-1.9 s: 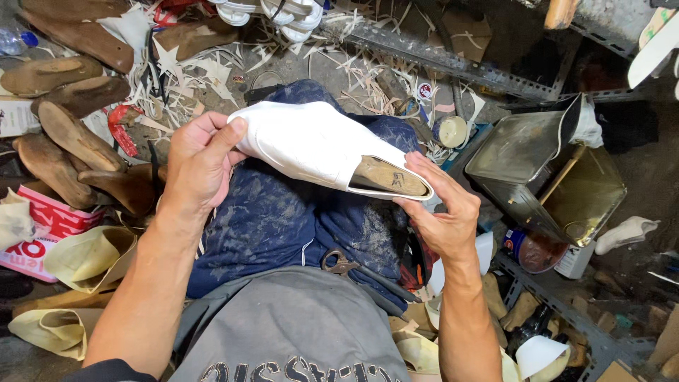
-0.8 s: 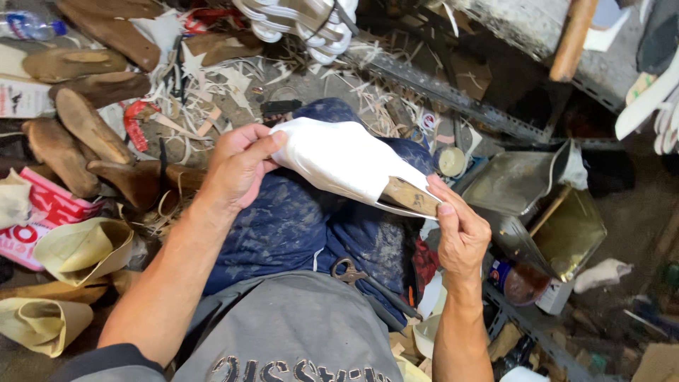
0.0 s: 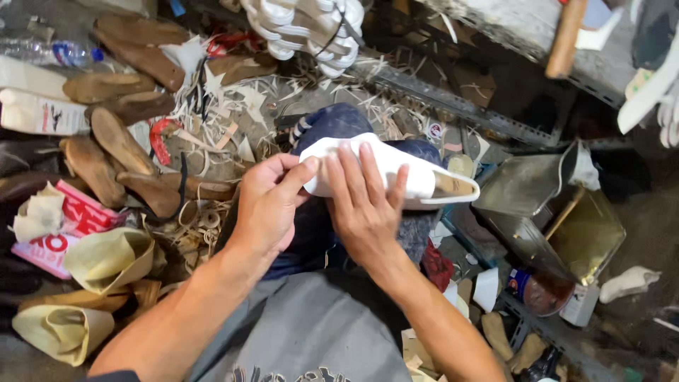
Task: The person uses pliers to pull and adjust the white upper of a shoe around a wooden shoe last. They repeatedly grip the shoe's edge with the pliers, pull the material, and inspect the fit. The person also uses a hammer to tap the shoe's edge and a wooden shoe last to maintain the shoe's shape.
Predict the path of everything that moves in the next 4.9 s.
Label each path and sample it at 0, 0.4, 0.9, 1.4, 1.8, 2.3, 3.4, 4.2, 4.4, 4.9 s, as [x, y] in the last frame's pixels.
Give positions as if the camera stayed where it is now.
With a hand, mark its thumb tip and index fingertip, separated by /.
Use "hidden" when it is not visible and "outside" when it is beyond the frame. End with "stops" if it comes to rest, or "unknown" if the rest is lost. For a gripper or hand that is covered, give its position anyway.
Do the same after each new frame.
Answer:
white shoe upper on wooden last: [384, 173] [491, 234] [439, 247] [402, 217] [312, 167] [315, 162] [371, 223] [388, 182] [387, 160] [377, 131]
metal lasting pliers: [390, 285] [390, 285] [390, 285] [390, 285] [390, 285] [390, 285] [430, 332] [411, 264] [404, 240] [400, 202]
left hand: [315, 161]/[314, 168] [443, 262]/[429, 169] [445, 257]/[475, 211] [440, 245]/[458, 174] [313, 170]/[292, 84] [345, 175]/[333, 104] [376, 253]/[421, 242] [391, 221]/[419, 173] [387, 196]/[412, 144] [363, 165]/[403, 96]
right hand: [333, 183]/[333, 161] [465, 239]/[512, 194] [437, 229]/[454, 192] [427, 278]/[470, 184] [378, 243]/[398, 191] [387, 272]/[403, 255] [422, 362]/[401, 326] [403, 289]/[393, 261] [396, 262]/[396, 235] [390, 215]/[383, 194]

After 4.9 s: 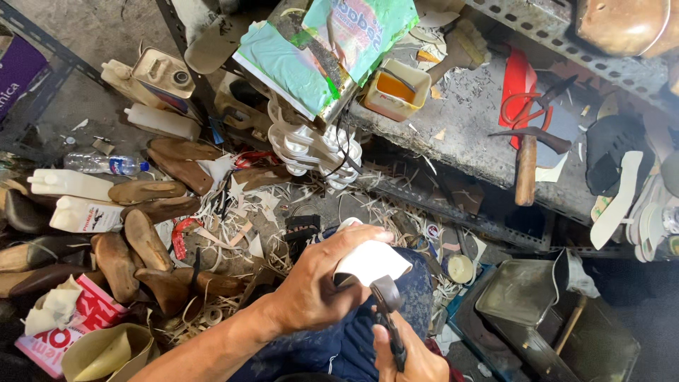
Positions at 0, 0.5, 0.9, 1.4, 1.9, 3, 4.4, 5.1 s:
white shoe upper on wooden last: [366, 258] [367, 280] [356, 297] [346, 333] [345, 339] [365, 313] [369, 301] [366, 309]
metal lasting pliers: [389, 316] [387, 343] [380, 356] outside hidden outside stops
wooden-handled hammer: [526, 159] [526, 159] [526, 159] [526, 159] [527, 162] [432, 318] [407, 355] [407, 355]
left hand: [355, 284]/[384, 235] [364, 330]/[386, 265] [374, 324]/[382, 279] outside/[374, 343] outside [385, 269]/[397, 257] [382, 269]/[391, 246] [376, 286]/[393, 247]
right hand: [382, 326]/[376, 304] [379, 357]/[362, 353] [374, 369]/[358, 360] outside [523, 176]/[534, 181] [414, 310]/[420, 312] [481, 153]/[487, 149] [414, 261]/[408, 265]

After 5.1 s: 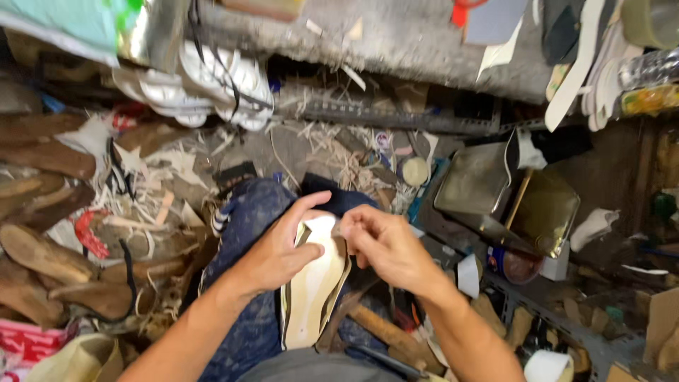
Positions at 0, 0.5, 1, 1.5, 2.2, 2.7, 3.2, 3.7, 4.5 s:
white shoe upper on wooden last: [313, 281] [313, 280] [314, 283] [314, 293] [315, 296] [317, 290] [309, 285] [292, 307] [278, 271]
metal lasting pliers: [382, 361] [382, 361] [382, 361] [382, 361] [382, 361] [382, 361] [382, 361] [355, 339] [377, 338]
wooden-handled hammer: [373, 324] [373, 324] [373, 324] [362, 326] [392, 297] [385, 308] [494, 36] [507, 125] [507, 125]
left hand: [318, 253]/[329, 198] [323, 250]/[333, 196] [322, 249]/[343, 211] [317, 258]/[345, 226] [316, 260]/[344, 219] [318, 259]/[341, 213] [240, 301]/[271, 239] [261, 341]/[325, 244] [239, 295]/[305, 219]
right hand: [353, 218]/[347, 224] [345, 230]/[343, 238] [340, 230]/[339, 229] [367, 332]/[384, 316] [377, 279]/[378, 253] [371, 272]/[373, 260] [463, 39]/[480, 15] [377, 319]/[386, 318] [371, 302]/[353, 304]

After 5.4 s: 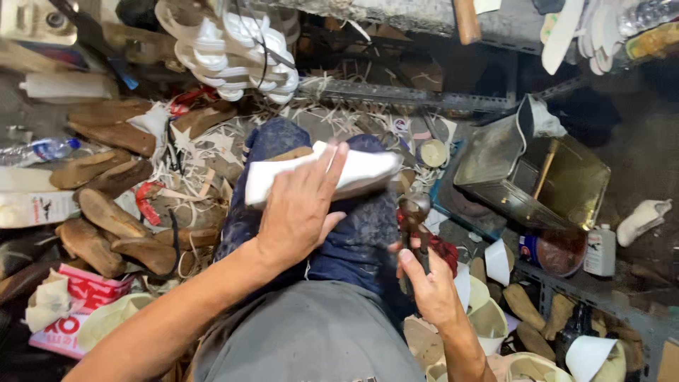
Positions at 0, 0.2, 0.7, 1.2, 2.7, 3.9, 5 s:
white shoe upper on wooden last: [324, 175] [327, 178] [326, 199] [330, 204] [359, 212] [327, 173] [331, 195]
metal lasting pliers: [414, 236] [389, 227] [389, 245] [384, 252] [412, 296] [380, 221] [390, 235]
left hand: [343, 218]/[339, 144] [339, 202]/[339, 162] [351, 207]/[362, 176] [354, 204]/[365, 180] [364, 241]/[364, 176] [316, 212]/[299, 148] [353, 196]/[364, 171]
right hand: [405, 252]/[390, 252] [387, 246]/[382, 251] [394, 276]/[396, 250] [394, 287]/[396, 268] [426, 327]/[410, 293] [386, 251]/[382, 252] [406, 273]/[399, 258]

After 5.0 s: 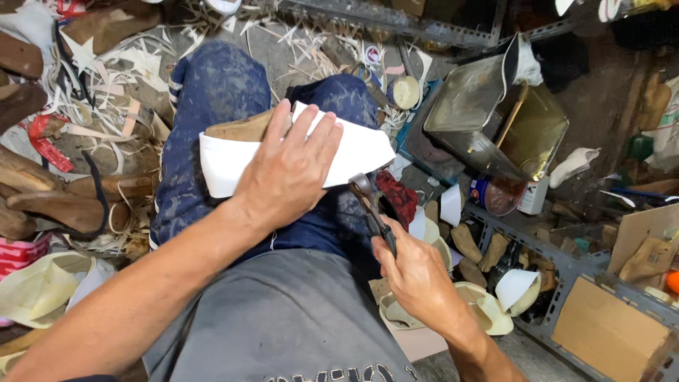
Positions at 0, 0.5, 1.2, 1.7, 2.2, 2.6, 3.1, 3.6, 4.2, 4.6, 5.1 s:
white shoe upper on wooden last: [297, 152] [298, 124] [309, 116] [308, 119] [294, 130] [297, 133] [312, 123] [307, 129] [308, 135] [298, 133] [303, 130]
metal lasting pliers: [371, 212] [370, 174] [366, 162] [355, 175] [351, 190] [351, 188] [367, 154] [358, 189] [362, 199] [385, 160] [351, 153]
left hand: [324, 155]/[339, 123] [333, 151]/[342, 118] [340, 136]/[355, 100] [330, 144]/[363, 88] [355, 154]/[347, 111] [322, 168]/[356, 115] [348, 132]/[374, 94] [325, 168]/[368, 125] [351, 129]/[344, 118] [337, 138]/[335, 125] [336, 148]/[349, 113]
right hand: [379, 242]/[372, 224] [372, 202]/[369, 189] [363, 181]/[361, 196] [351, 189]/[350, 193] [349, 199]/[351, 201] [350, 199]/[353, 204] [363, 170]/[358, 185] [357, 203]/[357, 215] [365, 218]/[369, 187] [372, 182]/[382, 144] [361, 182]/[366, 147]

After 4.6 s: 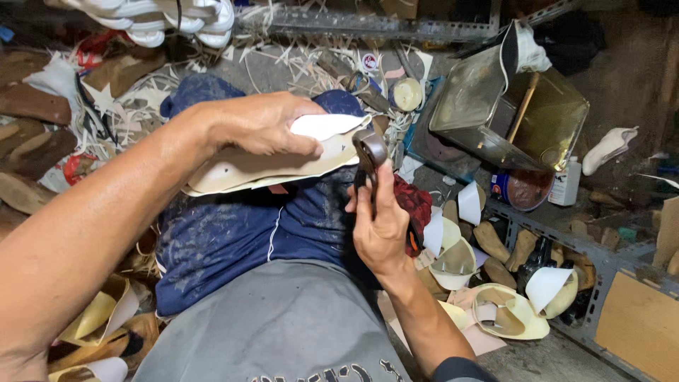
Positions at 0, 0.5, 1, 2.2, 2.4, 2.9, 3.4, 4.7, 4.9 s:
white shoe upper on wooden last: [281, 154] [285, 150] [265, 157] [268, 179] [271, 186] [282, 197] [268, 160] [285, 150] [285, 156]
metal lasting pliers: [369, 170] [335, 167] [387, 202] [309, 245] [316, 250] [319, 262] [316, 223] stops
left hand: [318, 154]/[318, 142] [317, 164]/[330, 128] [271, 181]/[258, 116] [245, 225]/[230, 196] [251, 235]/[238, 208] [250, 248]/[255, 225] [247, 202]/[234, 173] [247, 186]/[247, 154] [252, 192]/[247, 161]
right hand: [359, 193]/[364, 155] [349, 194]/[349, 160] [368, 221]/[371, 208] [315, 271]/[314, 238] [321, 278]/[322, 244] [325, 294]/[328, 264] [322, 255]/[323, 233] [321, 247]/[314, 210] [322, 249]/[319, 214]

